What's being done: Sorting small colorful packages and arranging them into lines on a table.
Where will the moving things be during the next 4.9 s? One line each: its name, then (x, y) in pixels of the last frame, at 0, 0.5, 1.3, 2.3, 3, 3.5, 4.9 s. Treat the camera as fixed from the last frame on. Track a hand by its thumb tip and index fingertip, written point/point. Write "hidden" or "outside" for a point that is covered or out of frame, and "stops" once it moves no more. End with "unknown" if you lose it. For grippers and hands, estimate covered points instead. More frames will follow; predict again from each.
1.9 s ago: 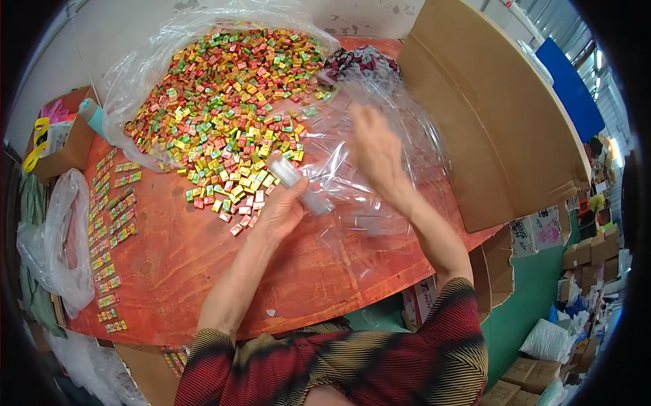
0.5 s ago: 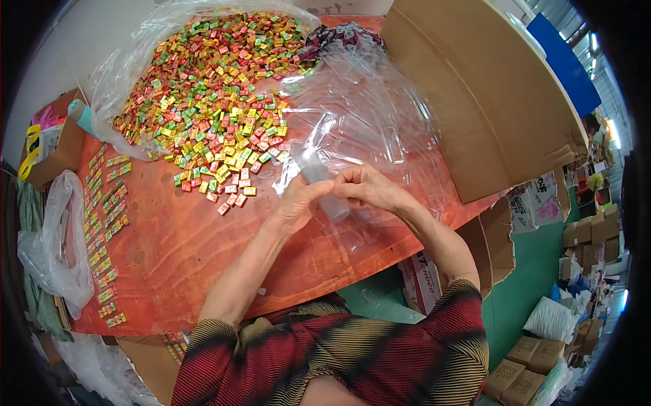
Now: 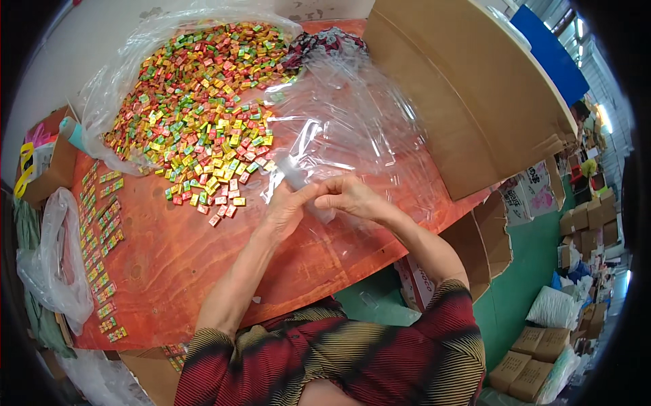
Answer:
stack of clear plastic trays: (305, 188) (330, 190) (326, 183) (299, 177) (296, 177) (290, 175) (321, 199)
left hand: (318, 187)/(312, 173) (341, 187)/(339, 182) (337, 183)/(339, 170) (308, 169)/(311, 165) (303, 174)/(303, 162) (298, 171)/(300, 164) (330, 197)/(330, 192)
right hand: (315, 205)/(317, 204) (406, 166)/(408, 171) (341, 196)/(345, 206) (327, 164)/(335, 166) (311, 185)/(314, 192) (313, 171)/(316, 167) (404, 171)/(404, 165)

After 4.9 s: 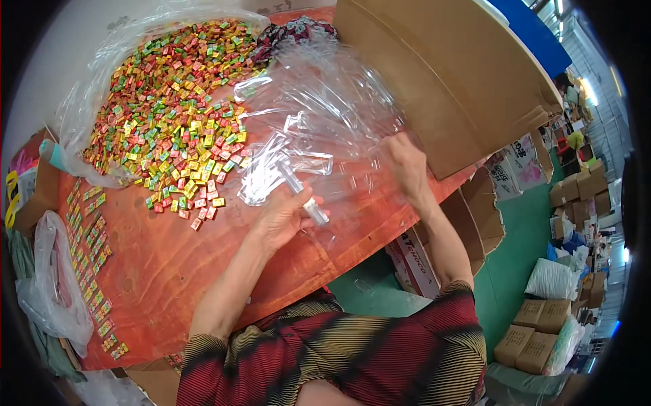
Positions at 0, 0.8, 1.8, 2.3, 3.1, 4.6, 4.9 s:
stack of clear plastic trays: (302, 193) (283, 197) (270, 193) (288, 191) (297, 189) (275, 183) (271, 187)
left hand: (311, 190)/(311, 185) (296, 195)/(296, 184) (283, 188)/(279, 182) (299, 189)/(296, 177) (309, 185)/(302, 177) (276, 175)/(282, 170) (280, 170)/(277, 161)
right hand: (386, 156)/(385, 151) (316, 188)/(322, 193) (323, 164)/(329, 162) (307, 209)/(308, 213) (341, 188)/(345, 181) (344, 97)/(347, 89) (284, 203)/(282, 197)

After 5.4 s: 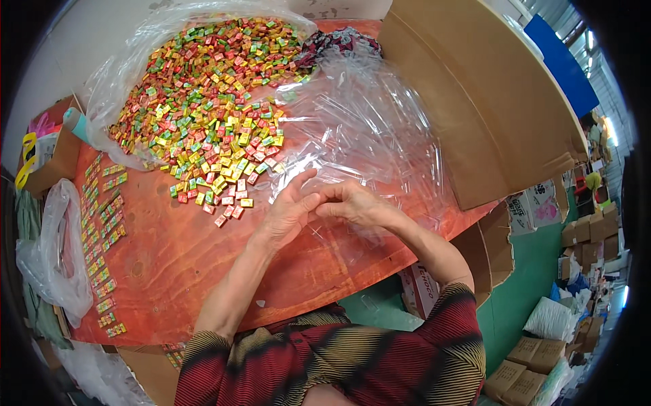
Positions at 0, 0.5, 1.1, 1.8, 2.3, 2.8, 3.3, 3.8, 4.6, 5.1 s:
single clear plastic tray: (310, 203) (320, 202) (329, 202) (246, 281) (253, 285) (253, 285) (253, 285) (253, 285) (257, 286) (260, 287)
left hand: (319, 196)/(320, 174) (308, 182)/(310, 172) (324, 220)/(335, 217) (230, 285)/(231, 279) (156, 145)/(159, 143) (159, 81)/(154, 83) (201, 105)/(200, 105) (228, 169)/(206, 139) (248, 290)/(241, 276) (242, 243)/(235, 232)
right hand: (320, 212)/(313, 211) (350, 153)/(356, 133) (342, 200)/(341, 199) (277, 255)/(273, 242) (237, 102)/(241, 93) (242, 54)/(254, 47) (210, 114)/(213, 101) (237, 160)/(230, 146) (268, 279)/(262, 271) (252, 232)/(246, 226)

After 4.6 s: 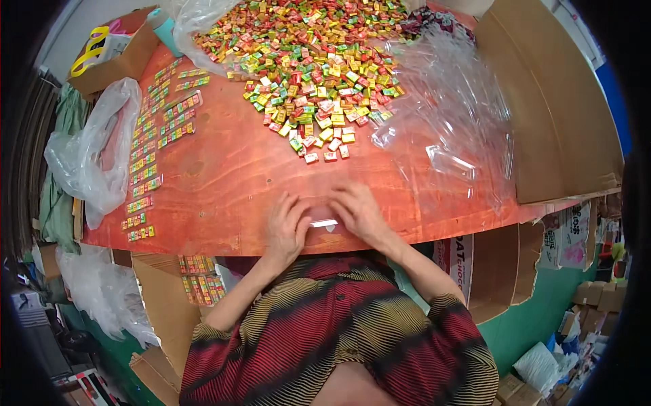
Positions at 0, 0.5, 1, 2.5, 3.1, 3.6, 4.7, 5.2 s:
small green package: hidden (308, 169) (282, 170) (280, 171) (318, 169) (308, 170) stops
small red package: hidden hidden (299, 158) (286, 169) (325, 168) (315, 169) stops
left hand: (309, 219)/(307, 204) (315, 173)/(312, 160) (287, 178)/(290, 164) (299, 180)/(294, 156) (325, 183)/(326, 160) (318, 180)/(317, 165) (312, 180)/(313, 164) (313, 178)/(316, 162)
right hand: (334, 214)/(332, 203) (330, 165)/(326, 157) (312, 157)/(312, 147) (337, 165)/(337, 150) (351, 166)/(354, 154) (355, 173)/(359, 163) (350, 164)/(348, 153) (341, 176)/(350, 169)

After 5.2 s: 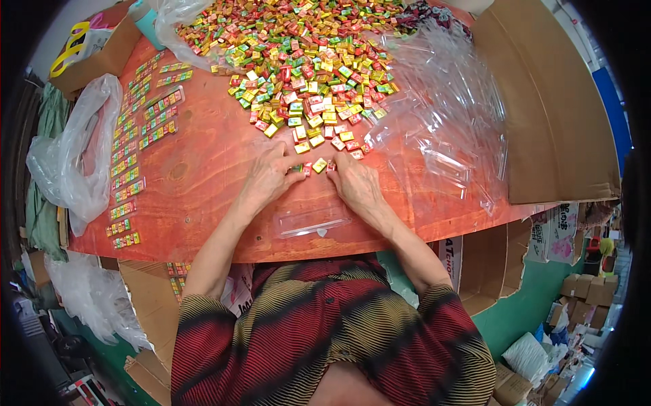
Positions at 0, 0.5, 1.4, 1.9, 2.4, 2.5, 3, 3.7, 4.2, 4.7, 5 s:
small green package: (299, 168) (300, 166) (300, 165) (294, 169) (286, 170) stops
small yellow package: (319, 165) (318, 166) (319, 166) (312, 167) (304, 169) stops
small red package: (332, 166) (327, 166) (327, 165) (320, 167) (314, 169) stops
small pink package: hidden hidden (293, 166) (287, 170) (279, 170) stops
left hand: (303, 176)/(306, 160) (307, 176)/(308, 157) (301, 179)/(301, 156) (295, 181)/(293, 160) (287, 172)/(280, 149) (276, 161)/(269, 139) (228, 28)/(215, 26) outside (297, 20)/(295, 22) (293, 82)/(296, 54) (261, 112)/(263, 97)
right hand: (331, 175)/(341, 167) (330, 174)/(336, 160) (332, 178)/(336, 160) (311, 179)/(317, 168) (306, 95)/(308, 64) (303, 90)/(305, 70) (352, 15)/(363, 4) outside (306, 36)/(309, 25) (334, 94)/(320, 72) (328, 166)/(319, 152)

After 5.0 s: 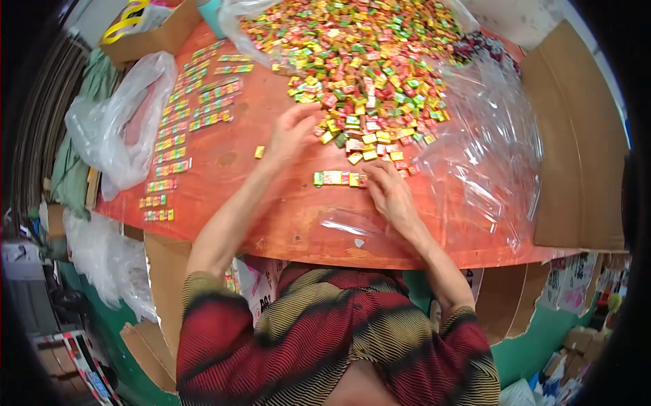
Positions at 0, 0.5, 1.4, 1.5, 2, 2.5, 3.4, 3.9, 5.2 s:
small green package: (337, 178) (337, 178) (337, 178) (337, 178) (341, 180) (342, 180) (343, 181) (346, 191) (352, 220)
small red package: (345, 179) (345, 179) (345, 179) (345, 179) (350, 180) (351, 181) (352, 182) (354, 191) (361, 223)
small yellow package: (354, 180) (354, 180) (354, 180) (354, 180) (357, 181) hidden hidden (358, 193) (369, 225)
small red package: (362, 181) (362, 181) hidden hidden hidden hidden hidden hidden (376, 227)
small pink package: (328, 178) (328, 178) (328, 178) (328, 178) (328, 178) (331, 179) (336, 182) (338, 191) (343, 217)
small green package: (318, 179) (318, 179) (318, 179) (318, 179) (318, 179) (318, 179) (329, 181) hidden (335, 213)
left hand: (319, 119)/(322, 105) (311, 132)/(313, 119) (322, 191)/(323, 162) (323, 189)/(327, 163) (312, 184)/(313, 167) (312, 190)/(311, 176) (337, 193)/(345, 171) (337, 199)/(343, 183) (331, 221)/(335, 199)
right hand: (375, 182)/(369, 167) (376, 188)/(372, 173) (360, 192)/(361, 168) (359, 190)/(360, 169) (360, 191)/(360, 171) (332, 190)/(336, 178) (362, 192)/(360, 173) (362, 199)/(361, 184) (397, 231)/(398, 216)

